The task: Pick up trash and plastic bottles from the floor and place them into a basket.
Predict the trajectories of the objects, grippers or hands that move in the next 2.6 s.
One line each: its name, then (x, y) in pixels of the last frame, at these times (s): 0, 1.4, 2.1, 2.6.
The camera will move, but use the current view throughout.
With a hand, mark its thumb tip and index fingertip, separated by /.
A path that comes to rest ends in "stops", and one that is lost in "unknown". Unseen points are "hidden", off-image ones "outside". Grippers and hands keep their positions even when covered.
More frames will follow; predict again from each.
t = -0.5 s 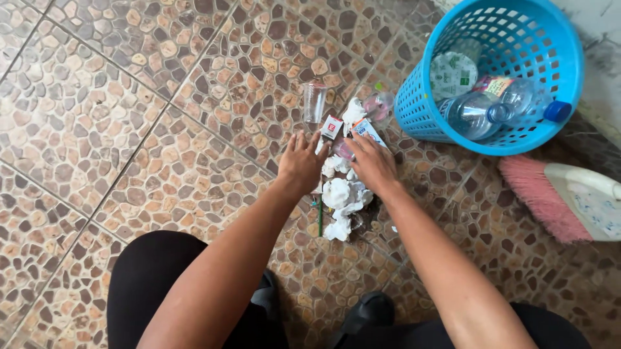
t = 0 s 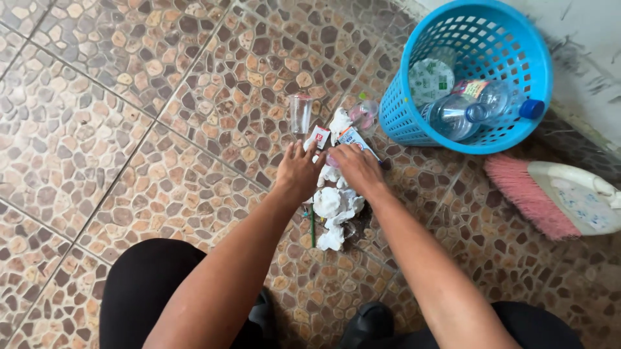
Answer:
blue and white plastic wrapper: (355, 142) (382, 152) (395, 159) (394, 156)
small red and white box: (319, 138) (357, 145) hidden hidden
left hand: (322, 177)/(325, 150) (359, 163)/(366, 124) (371, 165)/(382, 133) (383, 166)/(396, 132)
right hand: (341, 160)/(332, 149) (384, 162)/(399, 137) (400, 174)/(416, 146) (402, 165)/(410, 144)

